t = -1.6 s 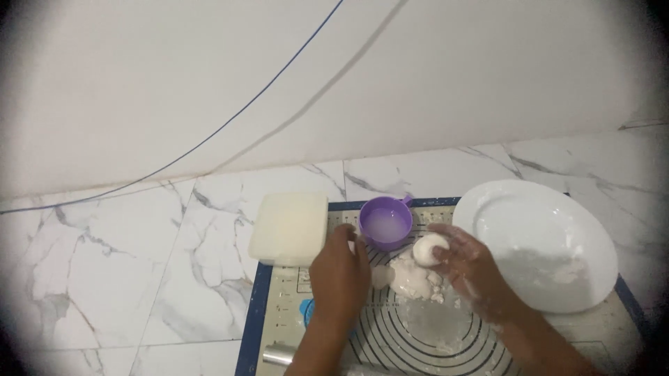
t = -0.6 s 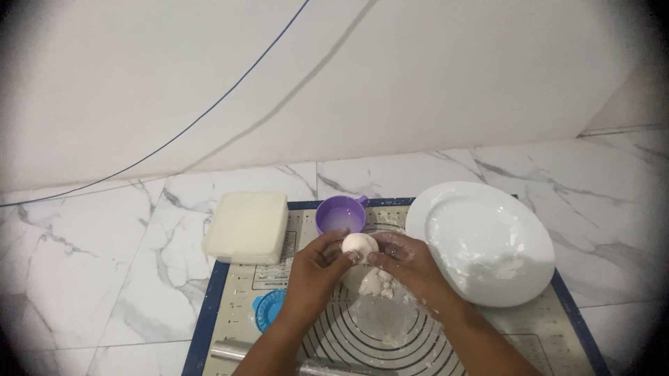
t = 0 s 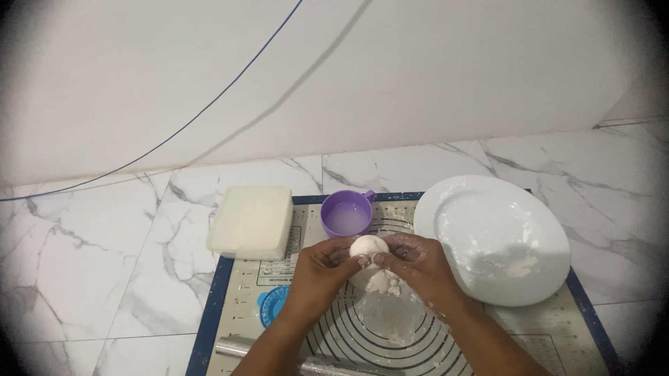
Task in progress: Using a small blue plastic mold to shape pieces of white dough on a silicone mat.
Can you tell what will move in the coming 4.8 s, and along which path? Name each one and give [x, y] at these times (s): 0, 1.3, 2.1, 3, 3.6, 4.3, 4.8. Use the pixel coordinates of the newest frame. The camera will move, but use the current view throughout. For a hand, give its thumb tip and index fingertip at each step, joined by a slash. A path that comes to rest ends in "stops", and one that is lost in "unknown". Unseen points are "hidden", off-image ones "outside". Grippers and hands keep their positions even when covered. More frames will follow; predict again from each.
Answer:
small white dough ball: [369, 251] [418, 257] [397, 254] [394, 262] [392, 257] stops
left hand: [363, 264]/[363, 244] [335, 236]/[345, 231] [356, 262]/[356, 239] [383, 282]/[383, 243] [381, 281]/[385, 264] stops
right hand: [378, 263]/[376, 245] [421, 220]/[417, 250] [408, 231]/[384, 223] [395, 239]/[369, 226] stops

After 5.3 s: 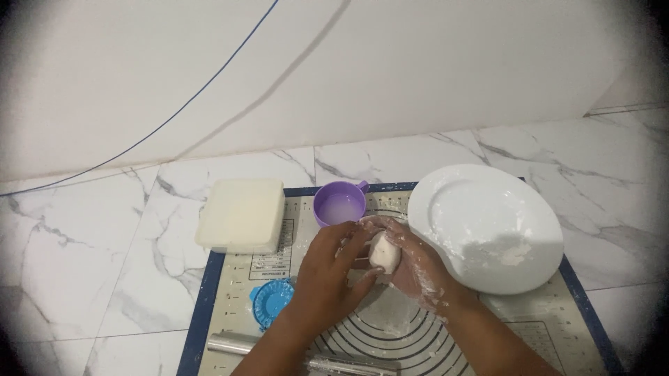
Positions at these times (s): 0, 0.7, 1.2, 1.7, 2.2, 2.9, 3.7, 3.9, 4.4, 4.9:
left hand: [374, 274]/[372, 228] [370, 272]/[378, 260] [370, 272]/[378, 256] [373, 271]/[379, 256] [370, 274]/[376, 261] [370, 274]/[378, 258] [371, 269]/[372, 254] [368, 263]/[369, 253] [364, 264]/[365, 259] [364, 267]/[364, 262]
right hand: [389, 237]/[365, 219] [389, 234]/[364, 217] [388, 234]/[363, 218] [389, 234]/[363, 218] [388, 237]/[364, 218] [388, 238]/[363, 219] [387, 240]/[364, 218] [381, 241]/[361, 219] [375, 248]/[355, 224] [371, 252]/[349, 231]

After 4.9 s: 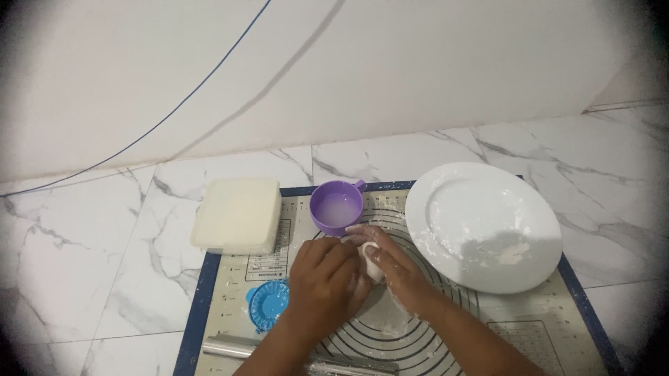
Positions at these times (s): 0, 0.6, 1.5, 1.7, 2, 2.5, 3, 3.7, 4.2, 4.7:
small white dough ball: [372, 260] [396, 257] [408, 241] [410, 248] [389, 227] [403, 246] [407, 242] [407, 253] [394, 236] [411, 251]
left hand: [363, 267]/[362, 263] [329, 242]/[329, 228] [299, 219]/[293, 212] [302, 219]/[298, 214] [306, 222]/[303, 217] [307, 223]/[309, 217] stops
right hand: [370, 253]/[348, 231] [395, 218]/[393, 256] [408, 198]/[399, 233] [409, 201]/[409, 241] [397, 210]/[385, 203] [398, 213]/[396, 237] [400, 213]/[401, 236] [397, 216]/[403, 246] [408, 207]/[390, 213] [416, 203]/[409, 239]

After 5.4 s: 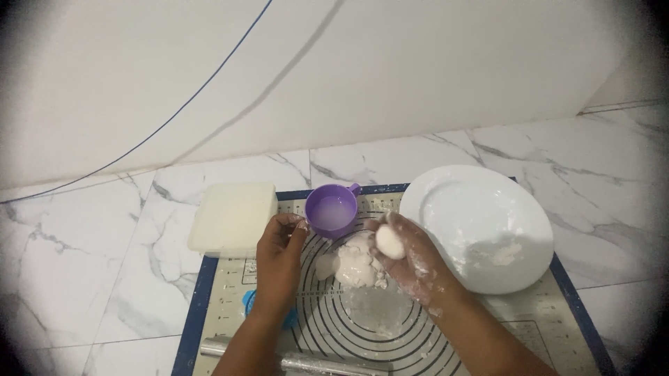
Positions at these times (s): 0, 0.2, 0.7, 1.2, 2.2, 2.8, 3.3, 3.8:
small white dough ball: [390, 241] [400, 251] [390, 247] [405, 264] [385, 247] [377, 247] [395, 259] [382, 260]
right hand: [393, 215]/[384, 221] [410, 204]/[393, 238] [400, 212]/[384, 233] [408, 204]/[412, 252] [385, 219]/[372, 226] [378, 222]/[371, 220] [394, 214]/[397, 250] [381, 227]/[369, 245]

